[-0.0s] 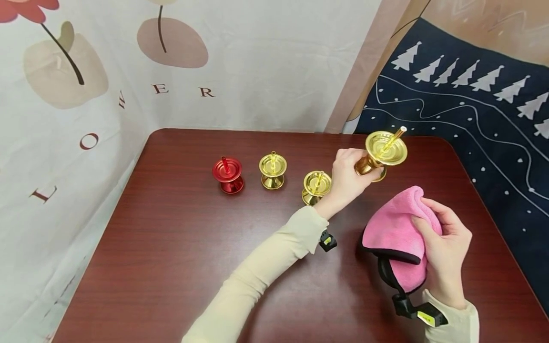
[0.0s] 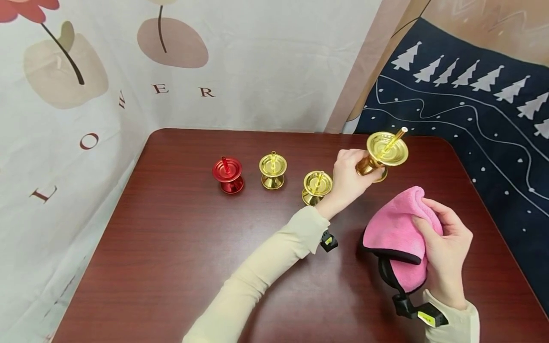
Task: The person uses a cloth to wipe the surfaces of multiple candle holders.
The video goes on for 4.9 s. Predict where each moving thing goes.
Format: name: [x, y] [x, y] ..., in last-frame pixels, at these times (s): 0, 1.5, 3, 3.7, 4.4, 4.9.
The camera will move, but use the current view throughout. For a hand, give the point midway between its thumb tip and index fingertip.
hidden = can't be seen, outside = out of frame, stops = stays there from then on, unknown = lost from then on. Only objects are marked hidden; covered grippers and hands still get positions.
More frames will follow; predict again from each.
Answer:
gold candle holder: [382, 155] [372, 189] [365, 185] [363, 183] stops
left hand: [372, 163] [361, 196] [354, 192] [352, 188] [348, 184] [344, 194]

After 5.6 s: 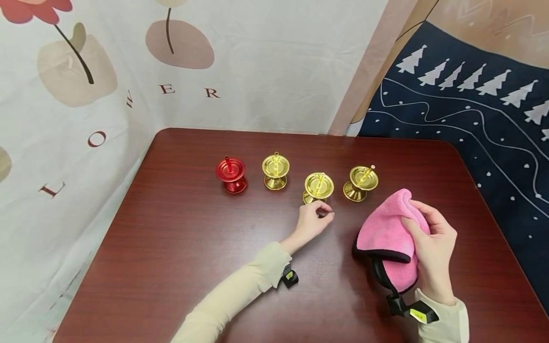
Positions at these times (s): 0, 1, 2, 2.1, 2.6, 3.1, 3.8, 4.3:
gold candle holder: [318, 189] [318, 190] [317, 190] [317, 191] [314, 193] [308, 190] [305, 186] [305, 183]
pink cloth with black trim: [389, 236] [369, 232] [364, 230] [363, 229] [348, 223] [337, 210] [329, 197] [327, 196]
left hand: [325, 214] [306, 194] [308, 196] [307, 197] [303, 201] [296, 199] [293, 195] [294, 193]
right hand: [401, 208] [385, 209] [378, 207] [377, 206] [361, 197] [348, 184] [327, 193] [326, 192]

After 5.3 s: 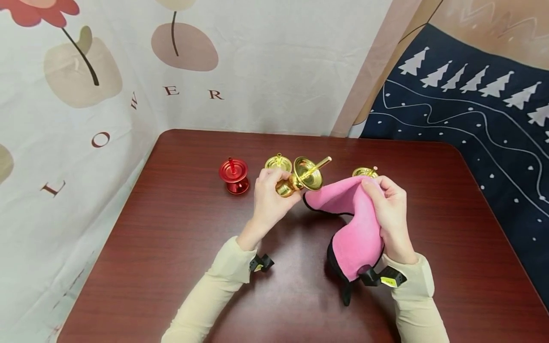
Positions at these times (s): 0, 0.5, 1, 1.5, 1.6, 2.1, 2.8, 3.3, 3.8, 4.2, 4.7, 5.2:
gold candle holder: [301, 178] [311, 184] [315, 183] [321, 182] [321, 183] [319, 182] [311, 178] [315, 173] [321, 176] [323, 177] [319, 178] [309, 177]
pink cloth with black trim: [354, 221] [347, 218] [335, 215] [333, 210] [333, 210] [330, 206] [343, 195] [329, 203] [332, 203] [341, 201] [349, 200] [350, 195]
left hand: [289, 188] [295, 193] [305, 191] [308, 188] [308, 189] [307, 185] [293, 182] [298, 177] [304, 178] [307, 179] [303, 180] [292, 180]
right hand: [358, 183] [359, 175] [346, 182] [334, 181] [335, 182] [337, 180] [356, 169] [338, 176] [343, 176] [356, 171] [364, 168] [366, 164]

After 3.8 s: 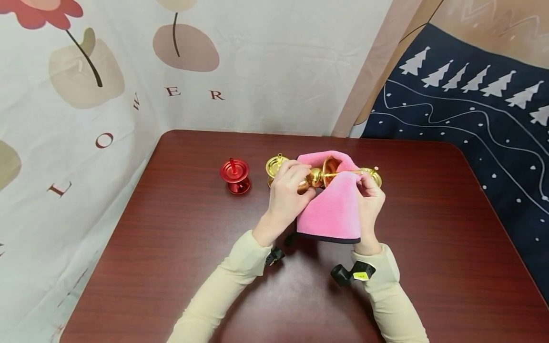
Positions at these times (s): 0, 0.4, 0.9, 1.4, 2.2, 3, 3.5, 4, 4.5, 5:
gold candle holder: [322, 175] [324, 177] [320, 178] [310, 177] [290, 167] [306, 168] [312, 176] [308, 171] [302, 167] [298, 167]
pink cloth with black trim: [332, 203] [341, 200] [349, 199] [350, 195] [341, 191] [340, 195] [343, 190] [331, 200] [323, 191] [319, 192]
left hand: [305, 178] [307, 179] [303, 180] [293, 180] [277, 171] [287, 175] [293, 180] [295, 179] [290, 173] [285, 172]
right hand: [344, 176] [356, 170] [364, 168] [366, 163] [350, 156] [344, 163] [347, 159] [319, 179] [315, 185] [319, 182]

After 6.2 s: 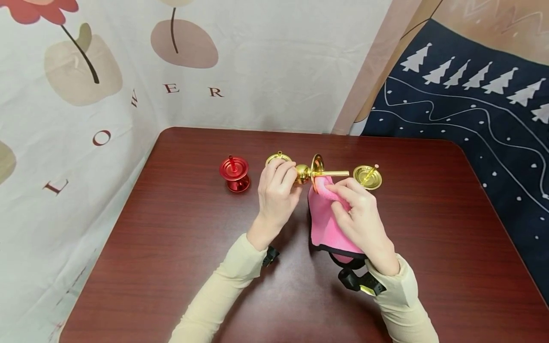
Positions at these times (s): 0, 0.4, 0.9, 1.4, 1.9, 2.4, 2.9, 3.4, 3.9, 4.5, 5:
gold candle holder: [311, 172] [309, 170] [309, 176] [314, 188] [311, 181] [306, 166] [303, 170] [310, 179] [296, 161] [316, 167] [325, 166]
pink cloth with black trim: [328, 218] [323, 213] [335, 185] [329, 166] [330, 167] [321, 205] [328, 195] [334, 179] [319, 197] [322, 216] [330, 215]
left hand: [288, 175] [288, 173] [294, 178] [301, 195] [298, 188] [286, 172] [288, 176] [295, 185] [285, 170] [304, 177] [307, 183]
right hand: [324, 194] [321, 190] [334, 177] [335, 170] [335, 168] [320, 181] [324, 179] [332, 174] [327, 177] [325, 176] [332, 177]

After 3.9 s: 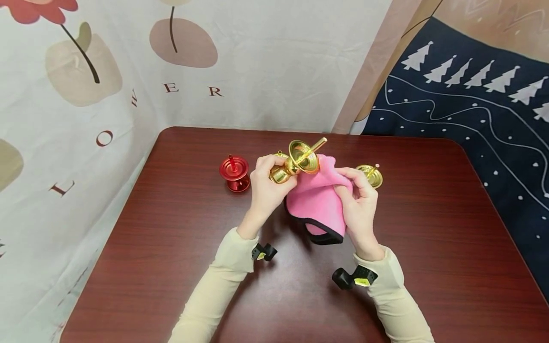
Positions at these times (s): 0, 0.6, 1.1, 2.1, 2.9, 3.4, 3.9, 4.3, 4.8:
gold candle holder: [297, 162] [316, 167] [325, 166] [319, 170] [317, 170] [320, 169] [326, 163] [332, 159] [324, 151]
pink cloth with black trim: [319, 198] [322, 217] [330, 216] [325, 216] [325, 215] [330, 214] [331, 210] [332, 207] [321, 208]
left hand: [285, 170] [305, 178] [308, 184] [311, 179] [304, 183] [304, 188] [305, 177] [305, 175] [298, 172]

